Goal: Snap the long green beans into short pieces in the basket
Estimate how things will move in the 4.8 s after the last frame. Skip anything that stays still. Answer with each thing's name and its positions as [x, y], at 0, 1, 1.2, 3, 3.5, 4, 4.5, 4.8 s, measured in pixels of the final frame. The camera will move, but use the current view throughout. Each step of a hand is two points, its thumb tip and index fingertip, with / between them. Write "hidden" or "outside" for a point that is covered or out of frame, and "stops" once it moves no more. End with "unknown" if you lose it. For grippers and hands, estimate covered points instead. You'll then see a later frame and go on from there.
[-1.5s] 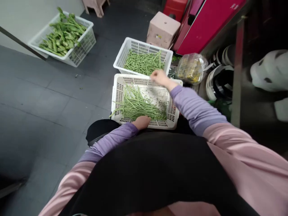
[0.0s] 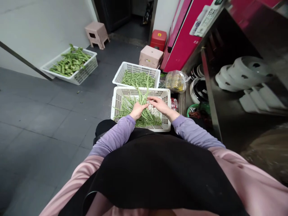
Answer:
bunch of long green beans: [143, 102] [127, 105] [128, 104] [141, 106] [158, 121] [151, 114] [140, 110] [136, 108]
left hand: [151, 105]/[148, 102] [132, 101]/[131, 104] [133, 102]/[132, 104] [147, 107]/[145, 110] [155, 124]/[153, 124] [152, 117]/[150, 117] [145, 105]/[145, 104] [138, 100]/[137, 101]
right hand: [149, 103]/[146, 102] [145, 121]/[150, 122] [145, 122]/[149, 125] [148, 110]/[150, 116] [145, 118]/[149, 118] [150, 115]/[153, 116] [147, 113]/[150, 114] [143, 123]/[147, 122]

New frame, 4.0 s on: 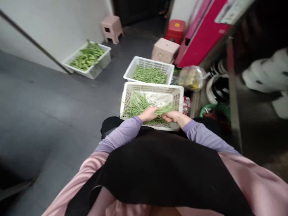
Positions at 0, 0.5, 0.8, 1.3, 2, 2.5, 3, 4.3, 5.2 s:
bunch of long green beans: [161, 111] [150, 105] [146, 103] [145, 99] [144, 96] [149, 100] [148, 105] [145, 106] [152, 105]
handful of short green bean pieces: [166, 116] [166, 117] [160, 116] [169, 114] [164, 118] [175, 108] [166, 116] [162, 115] hidden
left hand: [162, 114]/[160, 114] [156, 101]/[156, 100] [149, 95]/[147, 96] [152, 99]/[149, 99] [148, 96]/[146, 97] [158, 102]/[155, 104] [155, 103]/[152, 104] [152, 101]/[148, 104] [157, 98]/[155, 104]
right hand: [160, 111]/[163, 113] [157, 109]/[160, 110] [153, 119]/[157, 118] [161, 111]/[166, 113] [157, 114]/[161, 117] [171, 103]/[173, 103] [156, 108]/[160, 112] [153, 108]/[157, 108] [154, 92]/[157, 98]

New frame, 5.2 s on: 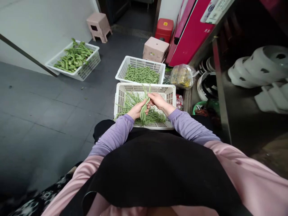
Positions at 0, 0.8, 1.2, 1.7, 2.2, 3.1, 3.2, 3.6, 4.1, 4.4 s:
bunch of long green beans: [144, 106] [137, 106] [138, 107] [144, 109] [138, 103] [139, 106] [138, 106] [138, 102] [147, 104] [145, 102]
handful of short green bean pieces: hidden hidden hidden [157, 110] [151, 111] hidden hidden hidden [162, 111] [156, 114]
left hand: [150, 99]/[148, 105] [136, 90]/[134, 97] [135, 95]/[135, 97] [152, 101]/[150, 104] [147, 99]/[143, 100] [147, 100]/[145, 102] [145, 98]/[143, 100] [145, 97]/[142, 99] [152, 105]/[147, 105] [151, 105]/[148, 106]
right hand: [146, 93]/[150, 99] [142, 121]/[144, 121] [146, 116]/[149, 123] [155, 102]/[156, 112] [148, 111]/[148, 114] [146, 114]/[148, 119] [148, 117]/[148, 121] [146, 116]/[148, 117] [160, 102]/[160, 106] [150, 106]/[149, 110]

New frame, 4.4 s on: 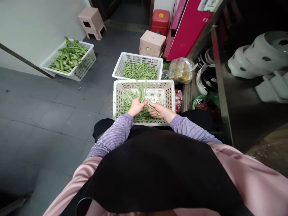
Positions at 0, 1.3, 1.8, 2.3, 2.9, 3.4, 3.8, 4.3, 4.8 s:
bunch of long green beans: [142, 98] [134, 98] [134, 100] [142, 105] [138, 96] [141, 102] [140, 102] [136, 104] [136, 103]
handful of short green bean pieces: [154, 110] hidden [153, 110] [152, 109] [154, 105] [153, 109] [151, 106] [147, 111] [156, 106]
left hand: [148, 101]/[145, 102] [142, 92]/[141, 97] [140, 93]/[140, 96] [151, 101]/[148, 103] [146, 97]/[143, 100] [150, 100]/[147, 103] [149, 98]/[143, 102] [132, 92]/[135, 99] [141, 91]/[138, 98]

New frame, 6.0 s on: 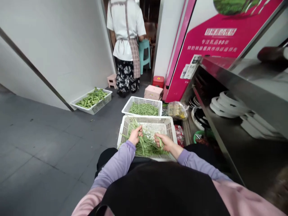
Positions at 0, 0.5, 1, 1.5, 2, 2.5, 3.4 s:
bunch of long green beans: hidden [150, 132] [145, 135] [153, 136] [151, 138] [142, 137] [142, 132]
handful of short green bean pieces: [160, 142] [164, 135] [161, 143] [160, 142] [162, 141] hidden hidden
right hand: [152, 132]/[155, 137] [161, 129]/[162, 131] [152, 133]/[155, 138] [151, 132]/[154, 137] [155, 140]/[159, 142] [152, 105]/[154, 106] [145, 138]/[146, 139]

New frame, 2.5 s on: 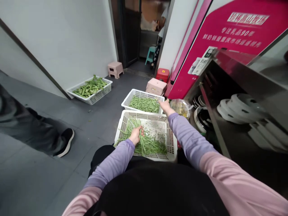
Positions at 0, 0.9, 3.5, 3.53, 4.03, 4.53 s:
bunch of long green beans: [141, 136] [142, 131] [139, 134] [138, 134] [139, 130] [161, 146]
left hand: [141, 125]/[142, 127] [138, 120]/[141, 122] [145, 124]/[141, 128] [145, 124]/[141, 128] [143, 122]/[142, 123] [162, 145]/[160, 145]
right hand: [155, 102]/[156, 103] [145, 137]/[146, 138] [148, 133]/[150, 139] [149, 133]/[151, 139] [156, 132]/[154, 136] [156, 127]/[157, 132]

